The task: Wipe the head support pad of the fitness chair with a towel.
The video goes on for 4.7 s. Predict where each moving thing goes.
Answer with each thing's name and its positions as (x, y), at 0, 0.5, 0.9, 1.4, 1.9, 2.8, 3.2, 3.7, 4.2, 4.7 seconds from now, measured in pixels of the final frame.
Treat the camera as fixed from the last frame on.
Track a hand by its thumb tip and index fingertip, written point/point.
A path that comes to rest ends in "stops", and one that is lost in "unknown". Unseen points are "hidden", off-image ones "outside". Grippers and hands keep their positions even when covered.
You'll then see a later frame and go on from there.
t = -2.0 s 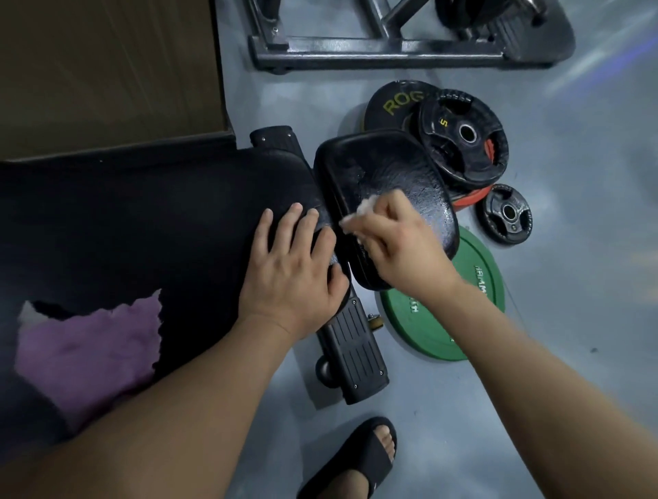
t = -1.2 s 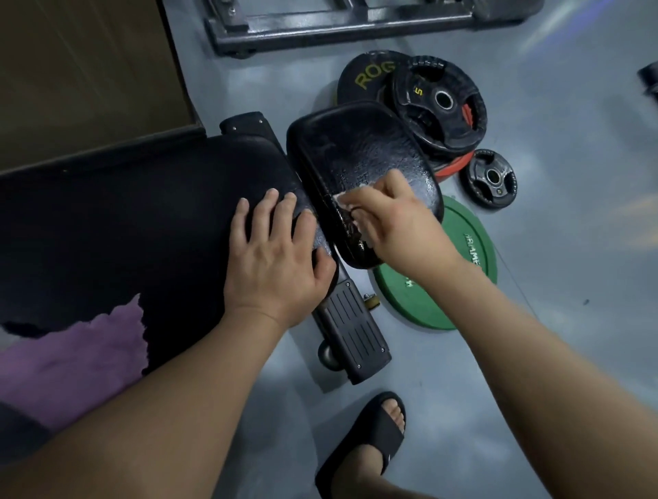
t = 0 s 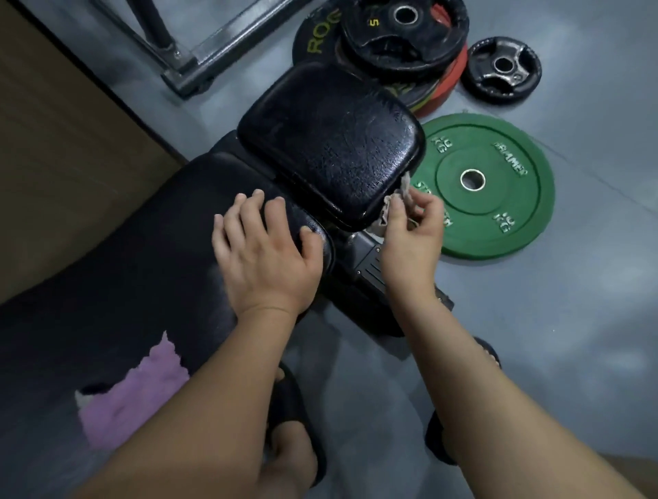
small beige rag: (399, 196) (397, 203) (402, 198) (379, 229) (360, 234) (419, 178) (421, 175) (369, 122) (343, 87) (292, 94)
right hand: (396, 200)/(404, 196) (399, 205)/(404, 192) (404, 201)/(407, 188) (378, 229)/(385, 222) (354, 244)/(362, 238) (421, 174)/(421, 169) (426, 171)/(423, 164) (372, 127)/(361, 121) (360, 91)/(345, 80) (314, 101)/(288, 90)

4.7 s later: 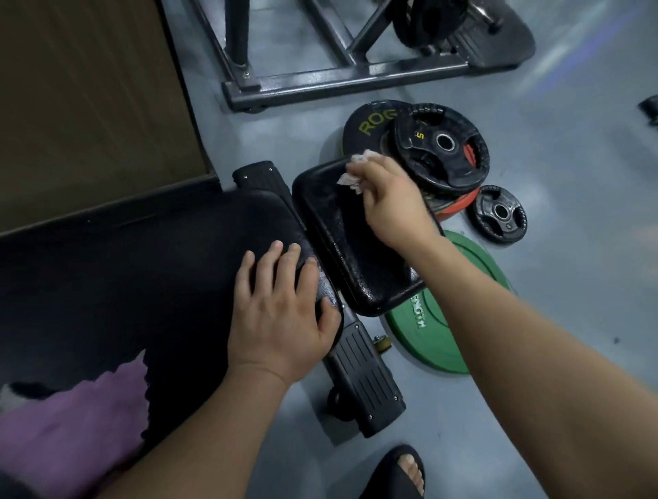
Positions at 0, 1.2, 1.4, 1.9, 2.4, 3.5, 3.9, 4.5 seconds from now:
small beige rag: (353, 175) (293, 170) (319, 155) (397, 162) (398, 173) (418, 181) (442, 219) (447, 261)
right hand: (370, 189)/(350, 169) (299, 158)/(298, 169) (322, 148)/(324, 154) (406, 173)/(401, 179) (407, 183)/(400, 169) (424, 197)/(411, 190) (443, 229)/(432, 234) (444, 270)/(444, 257)

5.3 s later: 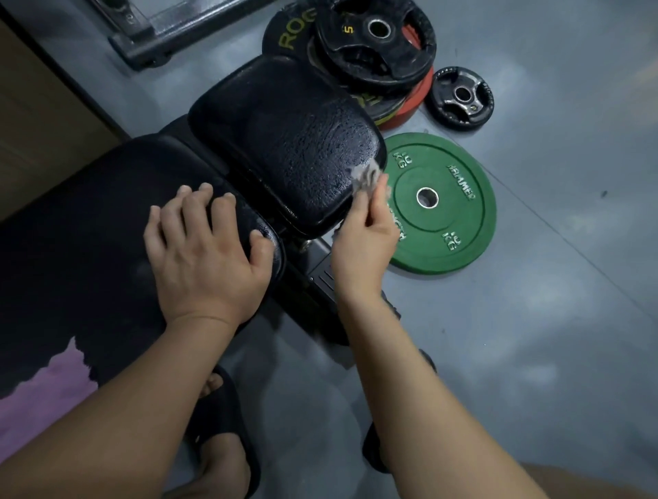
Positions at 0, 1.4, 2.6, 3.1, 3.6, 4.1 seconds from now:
small beige rag: (366, 176) (321, 160) (203, 101) (285, 69) (248, 73) (281, 161)
right hand: (358, 190)/(377, 173) (296, 185)/(278, 146) (216, 93)/(204, 86) (297, 71)/(293, 56) (196, 101)/(183, 95) (278, 194)/(262, 195)

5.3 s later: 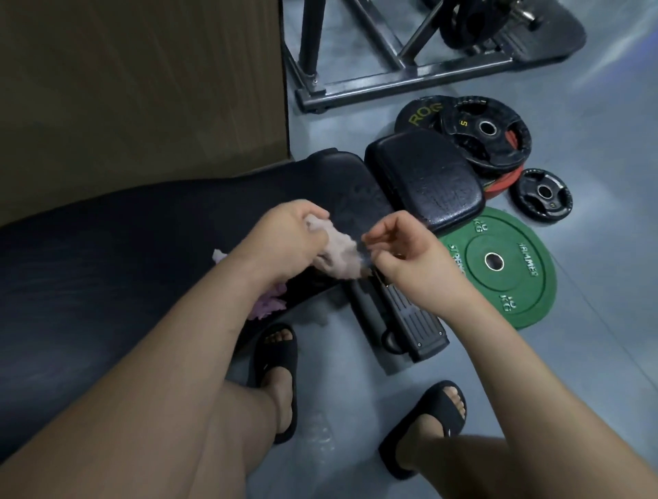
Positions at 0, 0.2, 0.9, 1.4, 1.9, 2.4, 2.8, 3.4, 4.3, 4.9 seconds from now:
small beige rag: (337, 250) (220, 198) (282, 198) (311, 181) (297, 172) (286, 172) (343, 227) (414, 251) (436, 250) (417, 270)
purple and grey towel: (263, 298) (263, 298) (380, 234) (349, 169) (353, 174) (340, 181) (369, 225) (462, 245) (471, 241) (490, 243)
left hand: (321, 231)/(330, 215) (236, 199)/(231, 197) (292, 204)/(295, 202) (323, 181)/(325, 184) (306, 170)/(305, 171) (297, 167)/(297, 173) (352, 176)/(347, 201) (462, 219)/(456, 219) (479, 224)/(467, 222) (479, 223)/(437, 263)
right hand: (378, 254)/(376, 238) (331, 276)/(319, 269) (384, 248)/(393, 249) (335, 187)/(346, 161) (335, 194)/(350, 171) (331, 200)/(330, 179) (388, 233)/(378, 221) (474, 218)/(472, 216) (502, 222)/(494, 233) (536, 211)/(509, 212)

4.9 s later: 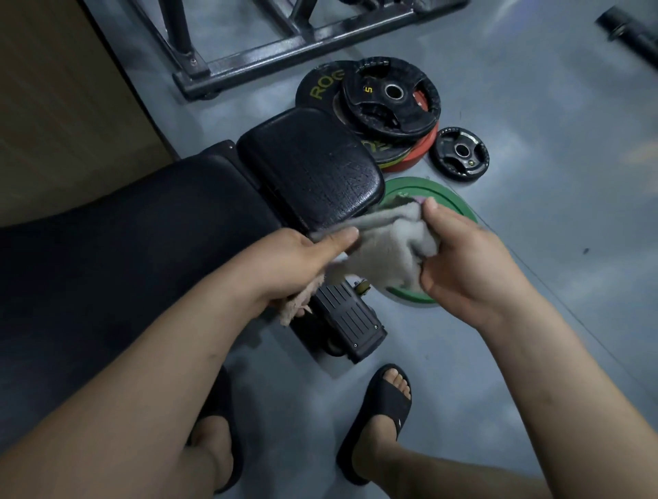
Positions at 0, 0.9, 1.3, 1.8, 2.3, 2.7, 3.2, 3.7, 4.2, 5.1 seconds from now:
small beige rag: (298, 301) (283, 278) (276, 218) hidden hidden hidden hidden hidden (226, 192) (219, 180)
purple and grey towel: (382, 247) (353, 257) (372, 185) (327, 182) (319, 180) (320, 193) (309, 170) (287, 153) (276, 132) (308, 164)
left hand: (358, 230)/(326, 283) (328, 224)/(315, 224) (287, 212)/(285, 213) (259, 231)/(262, 225) (276, 228)/(268, 228) (259, 231)/(261, 216) (244, 224)/(256, 211) (241, 173)/(229, 180) (216, 191)/(215, 185) (251, 229)/(234, 193)
right hand: (422, 202)/(394, 208) (384, 240)/(391, 250) (371, 189)/(374, 187) (304, 199)/(307, 169) (291, 204)/(297, 167) (298, 225)/(295, 185) (281, 195)/(283, 158) (262, 179)/(267, 145) (248, 155)/(253, 126) (282, 188)/(283, 153)

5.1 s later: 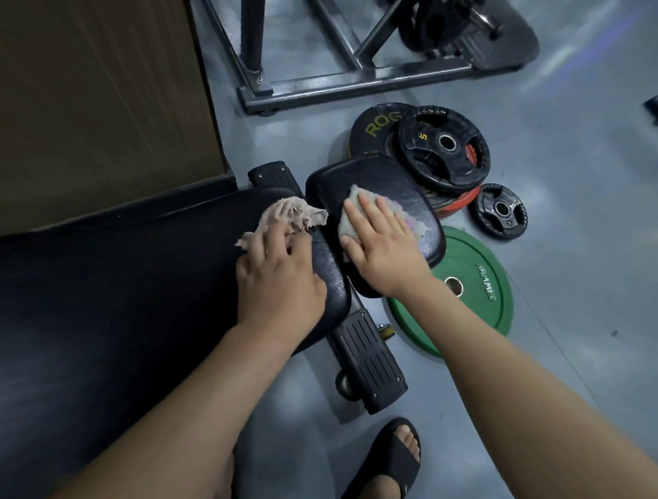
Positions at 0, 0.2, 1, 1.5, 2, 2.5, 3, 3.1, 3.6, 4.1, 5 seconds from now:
purple and grey towel: (378, 216) (373, 205) (336, 175) (328, 170) (328, 172) (355, 164) (381, 156) (390, 166) (393, 171) (401, 183) (400, 195)
right hand: (348, 235)/(353, 199) (341, 223)/(347, 188) (331, 171)/(327, 160) (324, 162)/(324, 165) (326, 160)/(331, 167) (298, 177)/(303, 181) (378, 147)/(374, 166) (386, 155)/(381, 174) (398, 166)/(393, 179) (401, 178)/(424, 170) (389, 202)/(404, 178)

